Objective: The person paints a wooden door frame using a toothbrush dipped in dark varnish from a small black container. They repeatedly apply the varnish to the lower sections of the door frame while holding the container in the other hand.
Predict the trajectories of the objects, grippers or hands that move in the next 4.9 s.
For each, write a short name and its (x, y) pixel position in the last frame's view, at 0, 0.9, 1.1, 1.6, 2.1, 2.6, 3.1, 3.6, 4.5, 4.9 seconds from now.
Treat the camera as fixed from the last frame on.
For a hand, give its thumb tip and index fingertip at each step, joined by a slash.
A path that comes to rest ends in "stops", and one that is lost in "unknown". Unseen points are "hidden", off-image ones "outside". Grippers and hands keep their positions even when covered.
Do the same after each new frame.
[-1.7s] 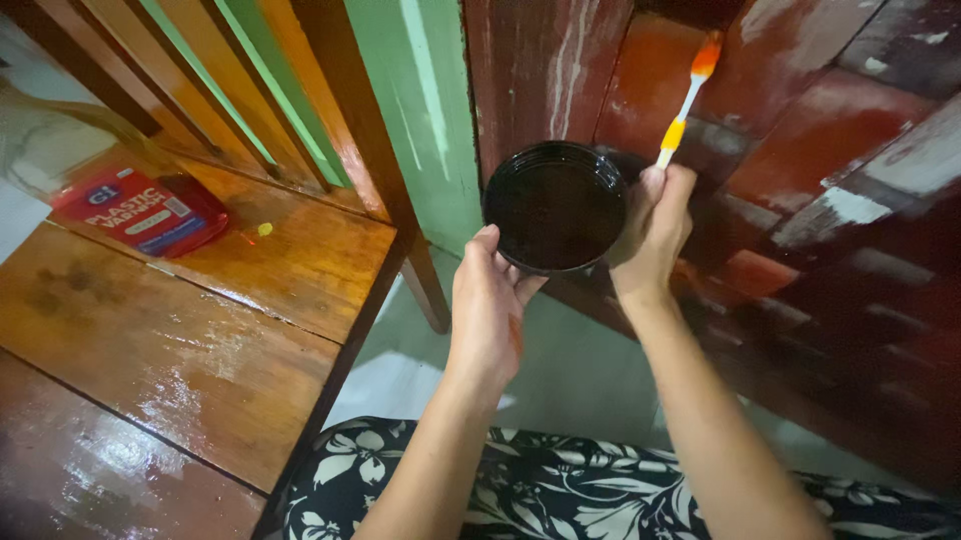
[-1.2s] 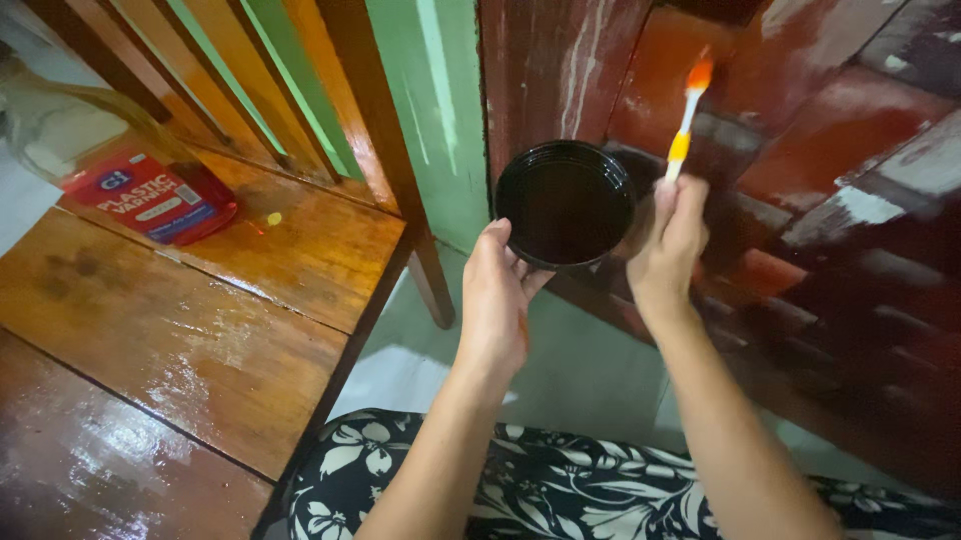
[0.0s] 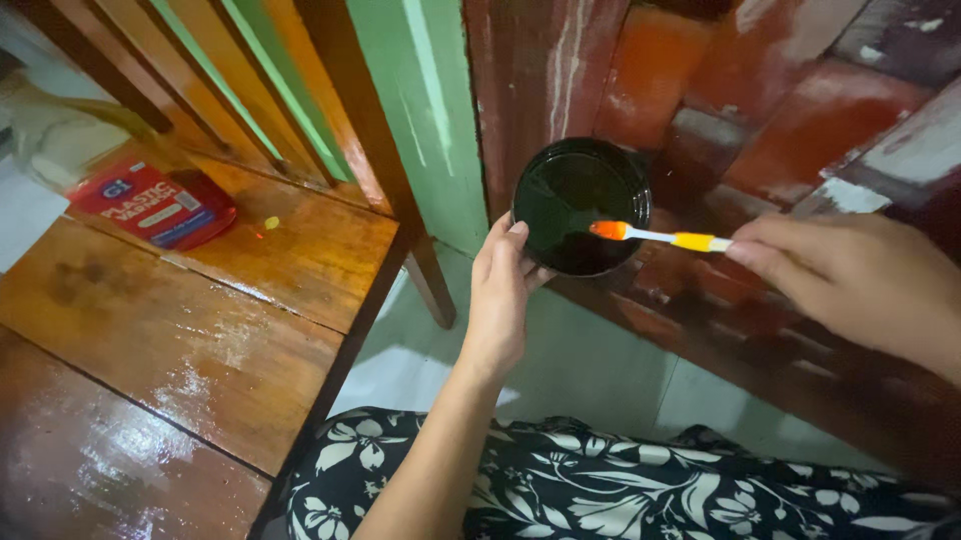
small round black container: (581, 207) (586, 213) (586, 209) (582, 209) (593, 219) (604, 222) (606, 223) stops
yellow and white toothbrush: (679, 240) (675, 248) (694, 199) (718, 126) (744, 123) (727, 141) (704, 174) (697, 162) (696, 185) (695, 176)
left hand: (516, 228)/(540, 205) (521, 228)/(551, 218) (522, 223)/(552, 219) (523, 223)/(552, 219) (532, 232)/(549, 220) (549, 233)/(575, 231) (553, 234)/(576, 230) (556, 233)/(576, 230) (557, 232)/(579, 224) (560, 232)/(578, 221)
right hand: (744, 257)/(746, 252) (722, 267)/(731, 259) (740, 235)/(746, 228) (753, 182)/(770, 176) (774, 174)/(790, 168) (770, 192)/(779, 184) (745, 214)/(760, 213) (737, 204)/(750, 199) (735, 220)/(753, 223) (733, 210)/(749, 214)

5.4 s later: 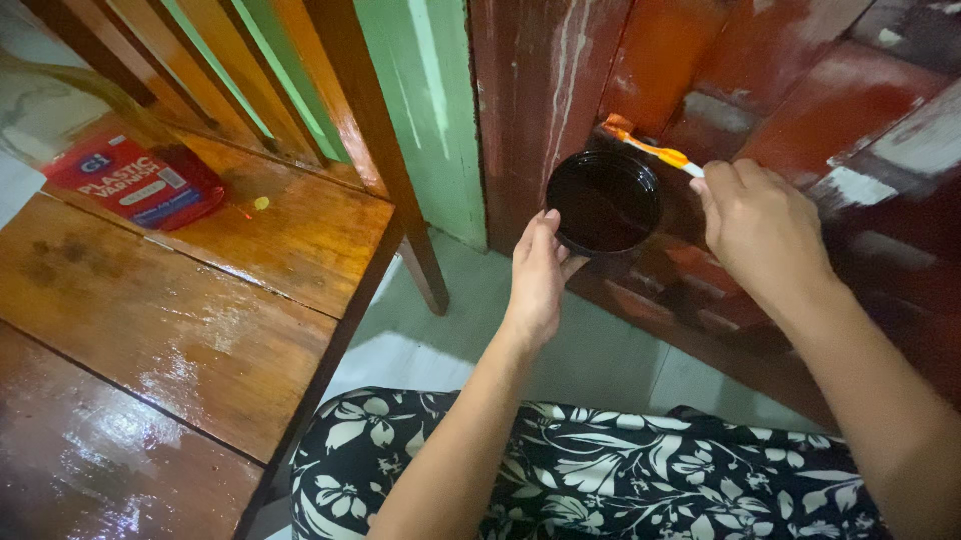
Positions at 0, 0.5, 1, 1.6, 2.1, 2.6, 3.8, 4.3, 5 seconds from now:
small round black container: (602, 201) (599, 200) (594, 200) (593, 200) (587, 200) (535, 167) (523, 171) (529, 175) (544, 189)
yellow and white toothbrush: (662, 153) (680, 114) (656, 147) (662, 117) (674, 78) (625, 119) (611, 154) (639, 144) (643, 164)
left hand: (550, 215)/(571, 206) (546, 214)/(569, 206) (542, 215)/(562, 206) (540, 214)/(563, 208) (535, 214)/(559, 207) (481, 193)/(509, 178) (471, 196)/(494, 182) (479, 199)/(500, 187) (495, 212)/(518, 204)
right hand: (698, 188)/(715, 189) (713, 157)/(727, 161) (692, 179)/(706, 185) (700, 157)/(704, 153) (696, 129)/(701, 138) (630, 169)/(632, 170) (619, 213)/(619, 197) (647, 190)/(651, 188) (666, 199)/(680, 198)

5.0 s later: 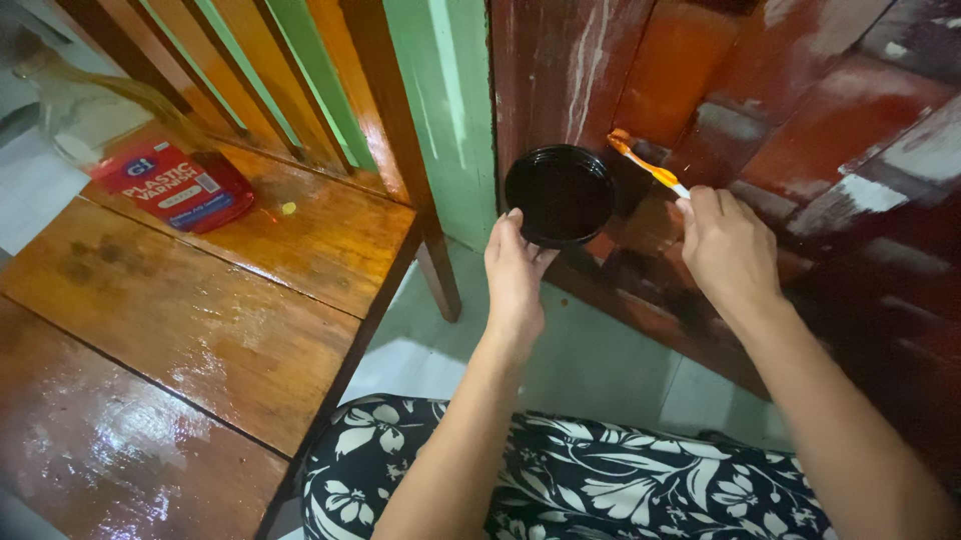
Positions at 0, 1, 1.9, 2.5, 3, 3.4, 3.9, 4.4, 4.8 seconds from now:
small round black container: (560, 195) (558, 193) (556, 194) (560, 192) (558, 194) (560, 194) (549, 190) (538, 199) (552, 188)
yellow and white toothbrush: (658, 172) (668, 177) (656, 177) (651, 179) (647, 179) (678, 135) (646, 195) (605, 261) (595, 302)
left hand: (511, 216)/(534, 209) (510, 215)/(530, 206) (510, 216)/(525, 205) (513, 215)/(523, 203) (513, 213)/(531, 206) (515, 212)/(529, 202) (503, 215)/(520, 203) (493, 219)/(508, 208) (498, 215)/(522, 210)
right hand: (680, 206)/(694, 206) (693, 214)/(707, 214) (678, 214)/(690, 216) (674, 214)/(682, 212) (673, 215)/(681, 213) (698, 181)/(707, 177) (670, 230)/(676, 226) (622, 289)/(628, 284) (616, 317)/(617, 310)

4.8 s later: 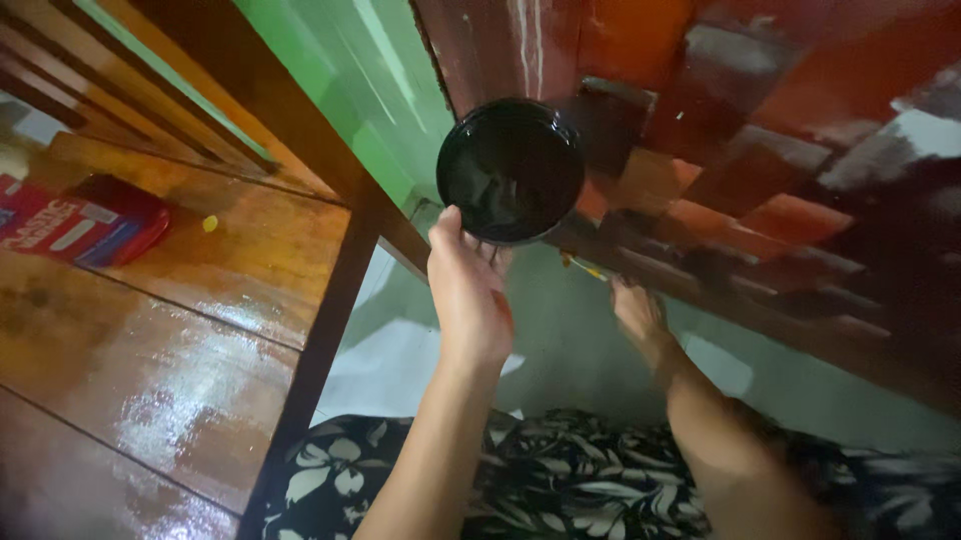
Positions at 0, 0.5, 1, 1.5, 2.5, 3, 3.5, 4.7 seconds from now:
small round black container: (510, 171) (513, 165) (505, 159) (470, 155) (449, 173) (432, 188) (494, 174) (485, 171)
yellow and white toothbrush: (592, 270) (592, 276) (568, 271) (592, 196) (641, 88) (639, 81) hidden (679, 75)
left hand: (447, 212)/(477, 201) (448, 208)/(474, 200) (439, 204)/(466, 199) (409, 204)/(439, 184) (393, 221)/(421, 200) (384, 234)/(400, 207) (437, 216)/(456, 192) (429, 218)/(447, 188)
right hand: (614, 285)/(616, 276) (612, 299)/(616, 295) (592, 284)/(593, 302) (612, 228)/(611, 225) (669, 142)/(675, 135) (651, 155)/(652, 165) unknown

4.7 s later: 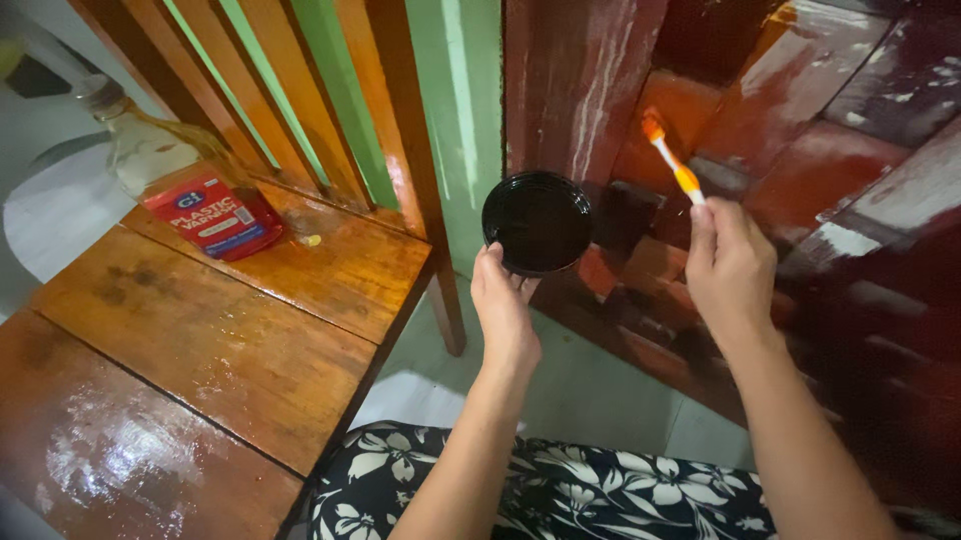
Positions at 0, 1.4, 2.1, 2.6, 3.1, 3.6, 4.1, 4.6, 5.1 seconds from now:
small round black container: (538, 222) (540, 223) (521, 261) (526, 289) (520, 296) (522, 293) (520, 287) (534, 298) (555, 306)
yellow and white toothbrush: (679, 170) (666, 157) (612, 296) (567, 352) (562, 350) (550, 363) (602, 354) (620, 324) (667, 313)
left hand: (494, 249)/(505, 233) (497, 248)/(513, 234) (489, 287)/(502, 277) (496, 305)/(499, 298) (493, 310)/(489, 309) (496, 308)/(492, 309) (493, 308)/(493, 305) (502, 318)/(512, 316) (516, 327)/(520, 315)
right hand: (701, 210)/(705, 208) (691, 195)/(695, 193) (614, 312)/(631, 324) (578, 359)/(577, 337) (567, 360)/(576, 332) (555, 371)/(562, 340) (615, 369)/(614, 351) (631, 337)/(643, 340) (674, 338)/(685, 326)

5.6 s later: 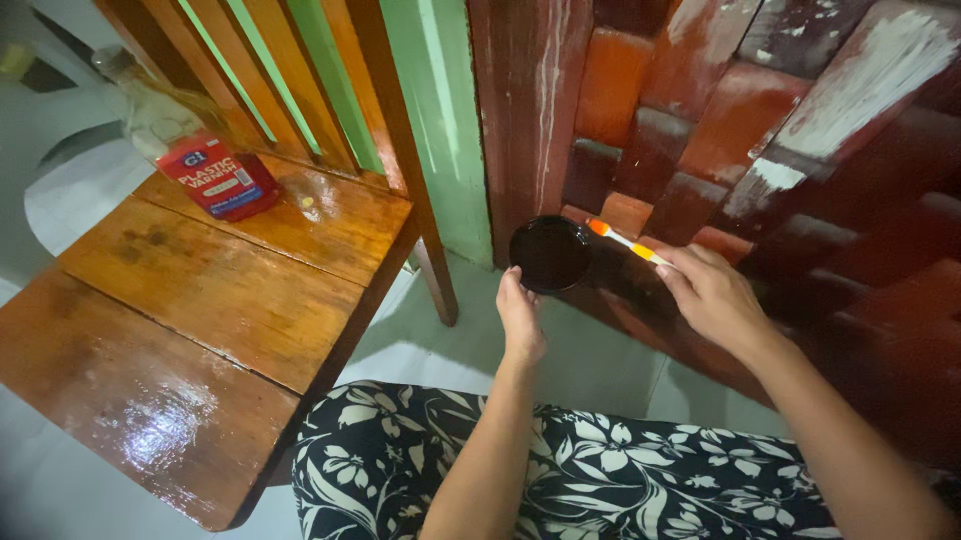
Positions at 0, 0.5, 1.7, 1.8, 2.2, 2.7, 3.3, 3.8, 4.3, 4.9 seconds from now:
small round black container: (550, 253) (554, 253) (562, 267) (562, 269) (549, 275) (551, 279) (561, 269) stops
yellow and white toothbrush: (637, 247) (633, 247) (601, 280) (605, 278) (603, 269) (597, 238) (608, 240) (590, 232) stops
left hand: (513, 270)/(526, 264) (517, 272)/(528, 266) (525, 283)/(534, 271) (525, 283)/(536, 272) (516, 289)/(530, 284) (523, 293)/(527, 294) (527, 281)/(542, 279) (524, 282)/(534, 279) stops
right hand: (663, 271)/(659, 254) (663, 269)/(652, 246) (622, 291)/(636, 297) (625, 290)/(637, 297) (624, 285)/(633, 284) (615, 259)/(622, 254) (622, 262)/(627, 261) (606, 254)/(612, 253) stops

